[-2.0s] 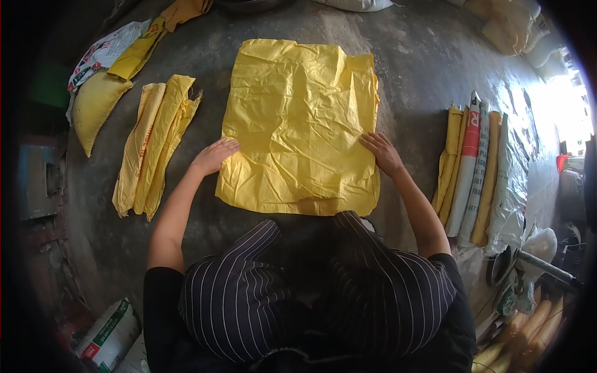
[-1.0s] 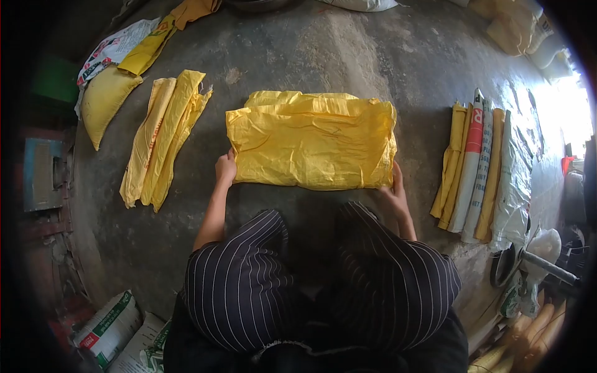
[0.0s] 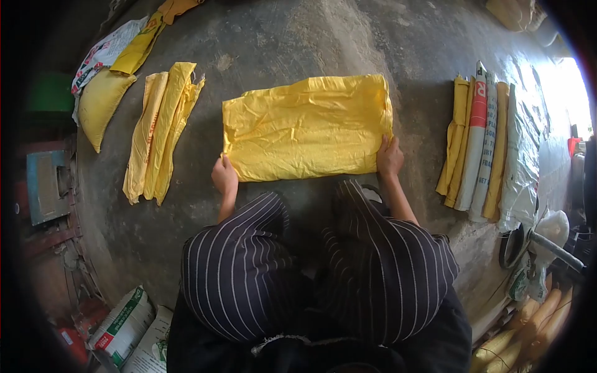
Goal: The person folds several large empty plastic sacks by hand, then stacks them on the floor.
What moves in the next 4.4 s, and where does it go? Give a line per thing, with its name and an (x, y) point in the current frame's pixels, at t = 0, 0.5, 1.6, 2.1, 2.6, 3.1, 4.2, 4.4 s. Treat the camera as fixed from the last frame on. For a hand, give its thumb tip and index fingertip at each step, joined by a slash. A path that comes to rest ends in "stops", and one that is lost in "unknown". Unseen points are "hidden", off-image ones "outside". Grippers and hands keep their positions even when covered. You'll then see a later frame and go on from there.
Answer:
plain yellow plastic sack: (308, 131) (307, 131) (308, 132) (309, 132) (516, 106) (521, 163) (526, 175) (526, 175)
left hand: (225, 153)/(225, 158) (256, 144)/(243, 125) (210, 167)/(209, 161) (202, 160)/(203, 155) (207, 161)/(208, 155) unknown
right hand: (386, 136)/(391, 140) (364, 132)/(370, 114) (370, 139)/(388, 142) (374, 142)/(384, 142) (563, 168)/(558, 160) (527, 216)/(527, 209) (486, 186)/(487, 183) (444, 165)/(445, 162)

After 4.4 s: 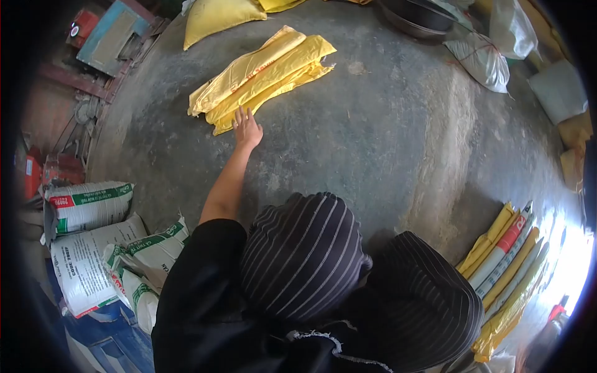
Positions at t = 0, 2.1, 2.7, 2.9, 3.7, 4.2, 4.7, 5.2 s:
yellow urea sack with black and red print: (272, 82) (462, 150) (405, 98) (408, 148) (399, 167) (403, 170) (394, 166) (406, 162)
right hand: (466, 262)/(467, 260) (410, 183)/(386, 173) (480, 230)/(479, 223) (472, 254)/(468, 245) (477, 245)/(473, 234) (491, 231)/(486, 227) (467, 236)/(462, 241) (506, 216)/(501, 209)

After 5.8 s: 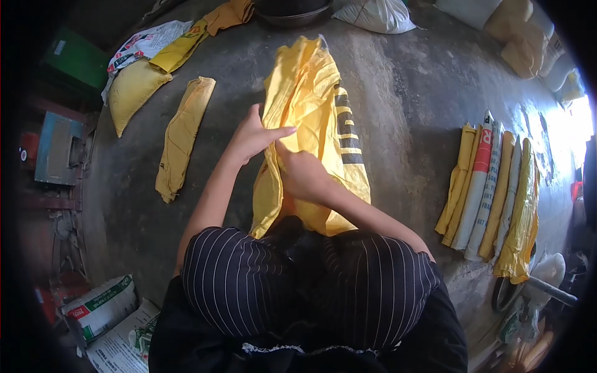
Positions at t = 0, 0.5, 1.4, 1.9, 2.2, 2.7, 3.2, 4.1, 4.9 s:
yellow urea sack with black and red print: (312, 140) (306, 132) (296, 149) (307, 148) (309, 149) (304, 112) (304, 157) (283, 153) (326, 143)
left hand: (289, 127)/(270, 111) (289, 120)/(292, 102) (233, 165)/(225, 145) (233, 170)/(250, 161) (244, 172)/(254, 167) (226, 137)/(229, 139) (234, 177)/(233, 184) (222, 188)/(219, 192) (233, 178)/(247, 180)
right hand: (283, 169)/(282, 133) (334, 153)/(327, 150) (364, 172)/(371, 176) (395, 166)/(385, 148) (376, 159)/(368, 151) (392, 138)/(390, 145) (378, 164)/(380, 169) (343, 141)/(349, 140) (395, 135)/(391, 137)

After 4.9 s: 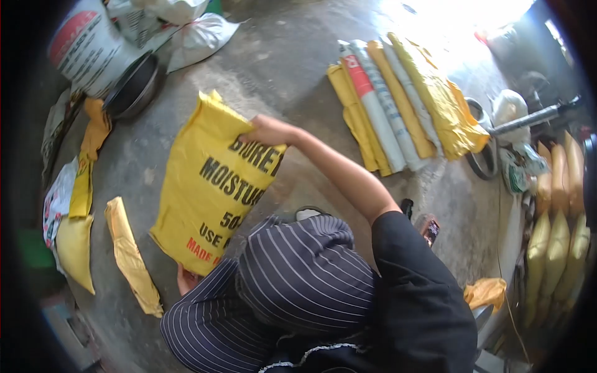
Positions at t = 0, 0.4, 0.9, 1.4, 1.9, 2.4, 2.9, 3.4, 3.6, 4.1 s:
yellow urea sack with black and red print: (215, 182) (420, 31) (434, 85) (458, 77) (443, 84) (441, 90) (440, 95) (433, 90) (429, 88) (427, 84)
left hand: (180, 260)/(192, 254) (203, 237)/(208, 237) (216, 254)/(219, 255) (222, 253)/(224, 254) (226, 264)/(227, 265) (231, 263)/(228, 263) (193, 241)/(191, 240) (298, 126)/(296, 126) (343, 144)/(344, 146) (393, 126)/(385, 127)
right hand: (248, 135)/(249, 138) (480, 65)/(474, 57) (463, 126)/(459, 123) (487, 114)/(486, 110) (465, 121)/(475, 124) (424, 133)/(448, 119) (414, 132)/(437, 114) (401, 134)/(425, 115) (408, 131)/(418, 118) (409, 140)/(411, 126)

